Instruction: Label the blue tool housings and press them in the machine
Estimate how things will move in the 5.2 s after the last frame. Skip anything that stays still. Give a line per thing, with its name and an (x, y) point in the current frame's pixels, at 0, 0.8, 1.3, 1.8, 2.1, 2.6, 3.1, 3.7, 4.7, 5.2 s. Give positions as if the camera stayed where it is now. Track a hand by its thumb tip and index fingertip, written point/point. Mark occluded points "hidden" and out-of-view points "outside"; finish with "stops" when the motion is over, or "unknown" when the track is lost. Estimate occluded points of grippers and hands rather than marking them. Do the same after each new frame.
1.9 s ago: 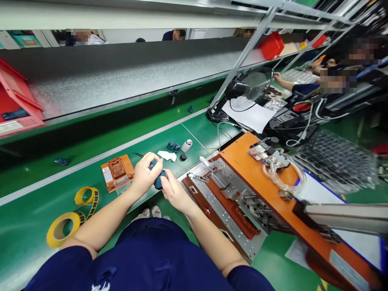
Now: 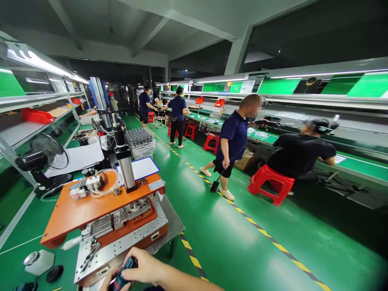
blue tool housing: (124, 275) (124, 285) outside outside outside outside outside stops
right hand: (124, 281)/(124, 265) (124, 289)/(125, 274) outside/(125, 283) outside/(123, 288) outside/(124, 287) outside/(125, 286) stops

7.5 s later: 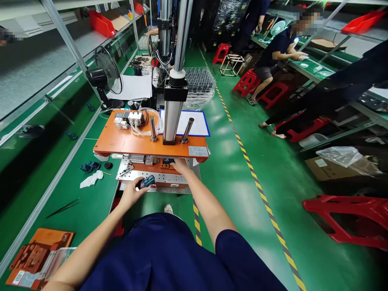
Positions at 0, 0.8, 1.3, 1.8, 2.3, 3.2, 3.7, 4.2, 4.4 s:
blue tool housing: (146, 183) (168, 167) (173, 166) hidden hidden hidden hidden hidden hidden
blue tool housing: (168, 162) (196, 176) (143, 200) (77, 230) outside outside stops
blue tool housing: (72, 135) (72, 135) (72, 135) (72, 135) (72, 135) (72, 135) (54, 148) (15, 200) outside
left hand: (148, 187)/(145, 179) (166, 163)/(163, 159) (117, 172)/(117, 174) (124, 216)/(123, 206) outside (10, 276)/outside unknown
right hand: (169, 162)/(169, 156) (196, 181)/(196, 180) unknown

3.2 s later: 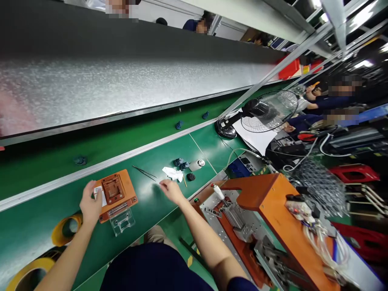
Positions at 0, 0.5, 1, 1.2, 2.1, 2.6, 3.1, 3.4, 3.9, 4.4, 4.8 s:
black tweezers: (145, 173) (145, 173) (145, 173) (145, 173) (145, 173) (145, 173) (145, 175) (146, 175) (146, 176) (147, 174) (125, 187)
blue tool housing: (179, 126) (178, 125) (147, 147) (125, 203) (116, 188) (117, 200) stops
clear hinged jig lid: (122, 221) (122, 221) (122, 221) (122, 221) (125, 223) (130, 235) (124, 209) stops
yellow label roll with loose strip: (30, 273) (30, 273) (30, 273) (30, 273) (30, 273) (30, 273) (30, 273) (30, 273) (35, 277) (45, 273) (44, 275)
right hand: (161, 185)/(159, 184) (176, 125)/(179, 122) (148, 147)/(147, 144) (128, 193)/(120, 190) (115, 198)/(106, 182) (118, 206)/(112, 192) (146, 182)/(149, 176) (147, 182)/(150, 177) (149, 182)/(151, 179) (149, 181)/(152, 178) (118, 194)/(118, 191)

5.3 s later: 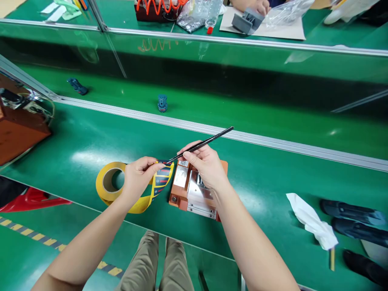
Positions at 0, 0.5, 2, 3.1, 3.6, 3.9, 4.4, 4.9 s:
black tweezers: (200, 145) (246, 162) (249, 169) (266, 188) stops
blue tool housing: (202, 179) (202, 179) (202, 179) (202, 179) (202, 179) (204, 174) (243, 205) hidden
clear hinged jig lid: (201, 194) (201, 194) (201, 194) (199, 229) (199, 228) (200, 234) stops
small dark label with red logo: (164, 164) (203, 175) (211, 182) (207, 181) (207, 181) (207, 181) (257, 227) hidden
left hand: (162, 164)/(159, 166) (170, 152)/(158, 142) (202, 212)/(212, 192) (186, 231)/(193, 212) (187, 224)/(195, 206) (186, 223)/(194, 206) (196, 223)/(198, 209) unknown
right hand: (183, 152)/(185, 149) (223, 167)/(222, 165) (226, 174)/(225, 172) (222, 198)/(211, 187) (214, 192)/(203, 183) (214, 179)/(208, 172) (244, 241)/(258, 210) unknown

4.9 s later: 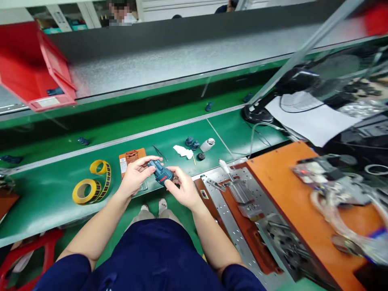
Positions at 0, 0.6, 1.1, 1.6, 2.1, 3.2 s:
blue tool housing: (161, 172) (171, 182) (149, 171) (134, 166) (142, 174) outside
small dark label with red logo: (164, 177) (174, 181) (162, 176) (149, 170) hidden (260, 279)
left hand: (157, 167)/(159, 158) (173, 160)/(170, 165) (159, 155)/(153, 161) (143, 148)/(142, 154) (158, 178)/(156, 165) (267, 286)/(267, 250)
right hand: (163, 182)/(164, 171) (180, 173)/(168, 185) (161, 174)/(157, 174) (142, 179)/(154, 163) (156, 187)/(169, 169) (240, 271)/outside

